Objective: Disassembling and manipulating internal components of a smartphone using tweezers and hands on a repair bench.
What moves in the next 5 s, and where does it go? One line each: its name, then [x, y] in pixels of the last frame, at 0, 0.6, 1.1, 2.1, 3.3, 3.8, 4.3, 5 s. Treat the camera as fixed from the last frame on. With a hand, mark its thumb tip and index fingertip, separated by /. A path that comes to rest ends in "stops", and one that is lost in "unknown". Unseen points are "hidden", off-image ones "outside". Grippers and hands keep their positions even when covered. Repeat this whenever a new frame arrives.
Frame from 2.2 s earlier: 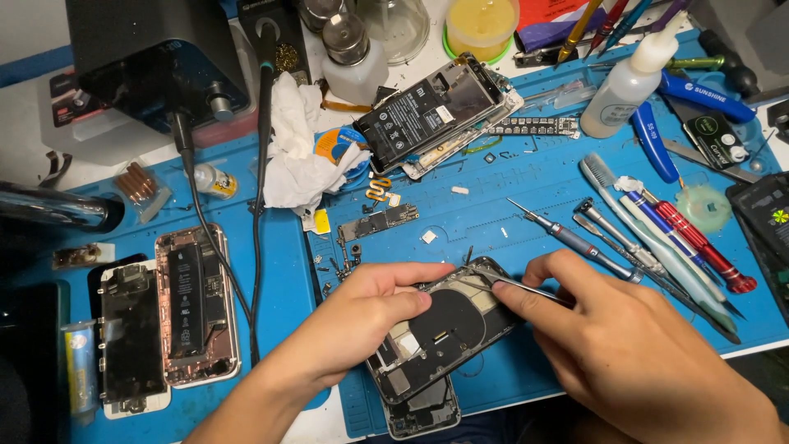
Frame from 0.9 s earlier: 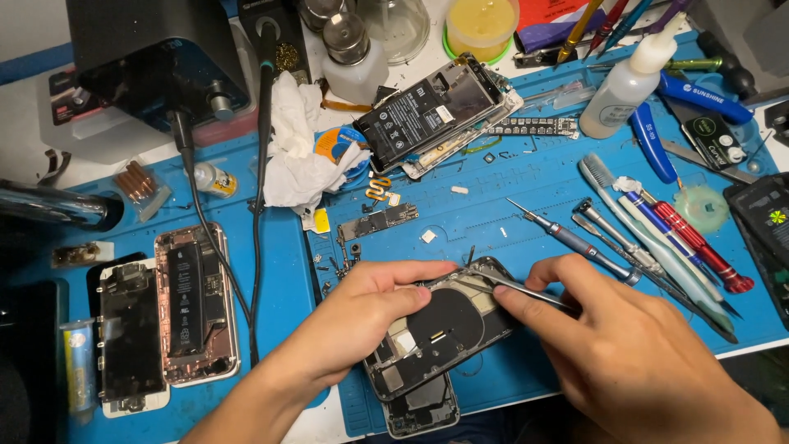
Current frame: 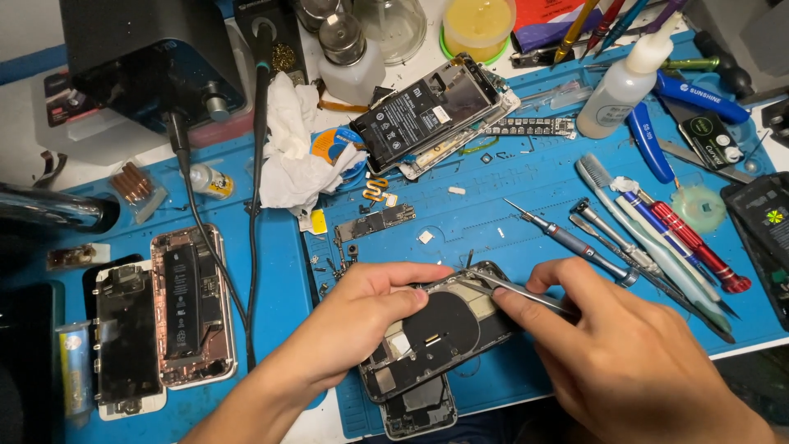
metal tweezers: [521, 291] [520, 291] [517, 293] [511, 294] [431, 268] [436, 278] [435, 285] [503, 239]
left hand: [425, 295]/[455, 274] [425, 295]/[457, 274] [425, 295]/[455, 272] [425, 298]/[453, 270] [429, 308]/[454, 277] [425, 299]/[456, 277] [423, 292]/[451, 269] [413, 290]/[443, 259]
right hand: [542, 336]/[502, 290] [537, 338]/[497, 290] [542, 337]/[502, 289] [541, 337]/[509, 293] [462, 285]/[474, 282] [455, 284]/[458, 284] [467, 288]/[458, 285] [485, 229]/[505, 240]

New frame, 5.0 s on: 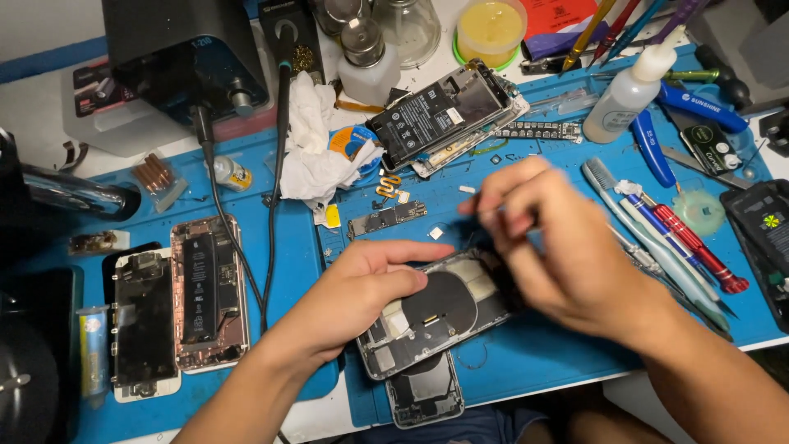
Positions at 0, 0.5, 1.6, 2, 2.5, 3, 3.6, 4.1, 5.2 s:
dark phone housing with round charging coil: [435, 313] [395, 237] [402, 237] [404, 239] [435, 270] [448, 296] [450, 304] stops
metal tweezers: [515, 228] [516, 233] [472, 278] [473, 283] [642, 191] [517, 236] [504, 274] stops
left hand: [425, 280]/[454, 252] [369, 222]/[377, 185] [373, 227]/[382, 194] [377, 229]/[385, 195] [412, 246]/[423, 201] [432, 267]/[456, 225] [438, 275]/[464, 232] stops
right hand: [499, 219]/[518, 229] [503, 274]/[522, 269] [484, 297]/[498, 294] [486, 296]/[498, 295] [555, 226]/[602, 235] [544, 260]/[518, 219] [540, 321]/[522, 265] [543, 312]/[523, 267] [540, 310]/[523, 265]

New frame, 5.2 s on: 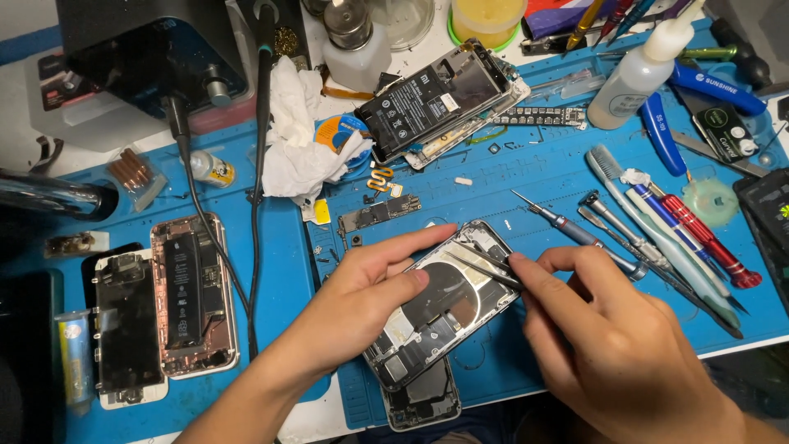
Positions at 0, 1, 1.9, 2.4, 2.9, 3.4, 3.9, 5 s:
metal tweezers: [498, 269] [499, 270] [497, 269] [496, 267] [487, 254] stops
left hand: [427, 274]/[457, 228] [427, 274]/[457, 222] [426, 275]/[456, 226] [430, 276]/[458, 224] [427, 267]/[452, 212] [427, 264]/[445, 214] [426, 265]/[446, 218] [426, 266]/[452, 215]
right hand: [536, 308]/[518, 261] [537, 307]/[519, 264] [534, 309]/[516, 262] [532, 308]/[515, 263] [518, 299]/[505, 251] [522, 294]/[508, 253] stops

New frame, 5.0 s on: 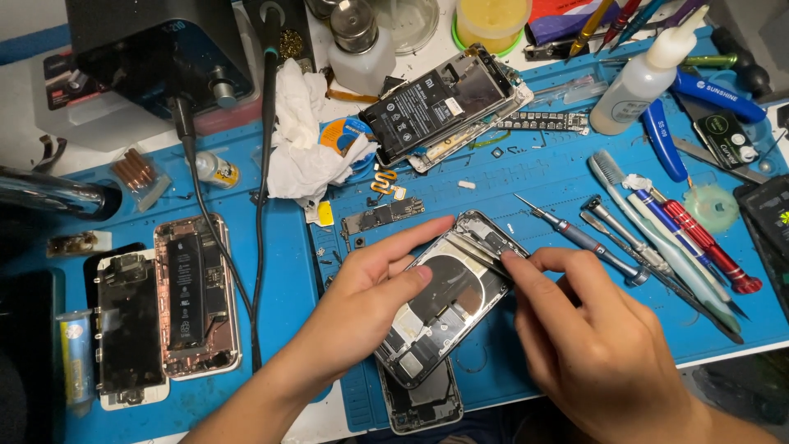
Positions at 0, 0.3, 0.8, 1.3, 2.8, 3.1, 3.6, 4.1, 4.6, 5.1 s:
dark phone housing with round charging coil: [446, 296] [446, 296] [446, 296] [445, 296] [444, 299] [445, 299] [445, 298] [471, 330] [462, 382] [459, 385]
metal tweezers: [491, 254] [490, 254] [491, 255] [490, 251] [491, 253] [491, 253] [492, 255] [627, 196] [514, 254] [504, 285]
left hand: [430, 268]/[456, 217] [429, 270]/[455, 218] [429, 270]/[451, 214] [429, 269]/[449, 217] [429, 270]/[454, 220] [429, 270]/[454, 220] [429, 271]/[454, 219] [448, 308]/[471, 227] [459, 355]/[482, 259] [457, 355]/[492, 269]
right hand: [528, 297]/[510, 258] [524, 297]/[510, 259] [528, 297]/[511, 257] [537, 299]/[507, 256] [531, 295]/[508, 257] [531, 295]/[508, 257] [535, 296]/[510, 261] [559, 238]/[613, 250] [495, 332]/[524, 304] [502, 333]/[525, 327]

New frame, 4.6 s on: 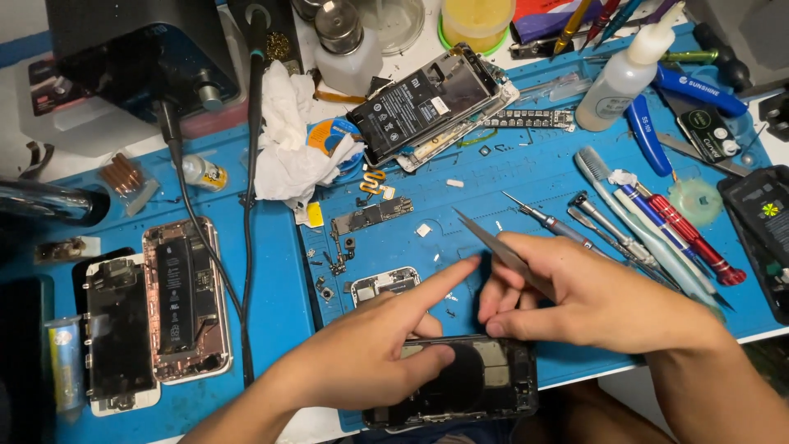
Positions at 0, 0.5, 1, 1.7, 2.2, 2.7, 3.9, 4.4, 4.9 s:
dark phone housing with round charging coil: [454, 380] [451, 384] [448, 396] [445, 394] [434, 393] [414, 384] [359, 244] [364, 252] [360, 251]
metal tweezers: [503, 252] [495, 283] [487, 305] [481, 304] [465, 334] [477, 287] hidden hidden hidden
left hand: [450, 353]/[473, 258] [448, 353]/[483, 267] [447, 372]/[482, 306] [446, 369]/[482, 300] [439, 364]/[473, 271] [414, 355]/[455, 273] [334, 221]/[345, 181] [349, 230]/[359, 182] [348, 235]/[357, 189]
right hand: [486, 329]/[514, 301] [493, 331]/[515, 324] [496, 357]/[492, 345] [500, 353]/[506, 341] [497, 356]/[509, 346] [481, 331]/[504, 316] unknown

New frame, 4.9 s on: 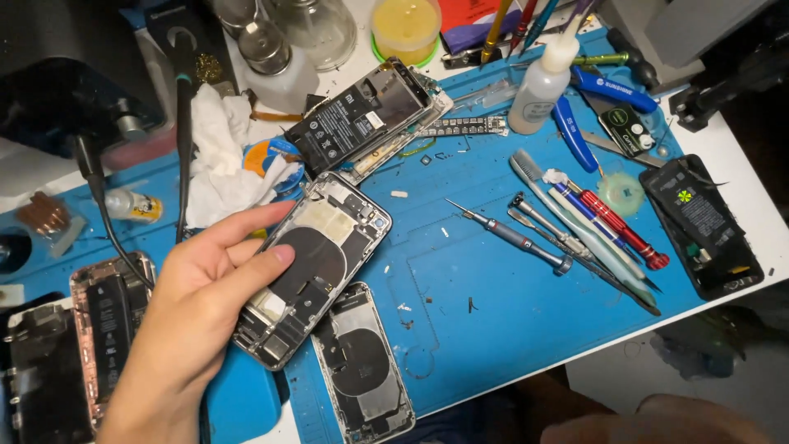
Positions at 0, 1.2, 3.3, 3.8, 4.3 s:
dark phone housing with round charging coil: [308, 269] [359, 327] [448, 174] stops
left hand: [291, 254]/[300, 207] [341, 305]/[355, 279] unknown
right hand: [661, 411]/[663, 391] [456, 320]/[430, 248] [499, 155]/[456, 127] [495, 190]/[487, 152] [528, 278]/[511, 259]

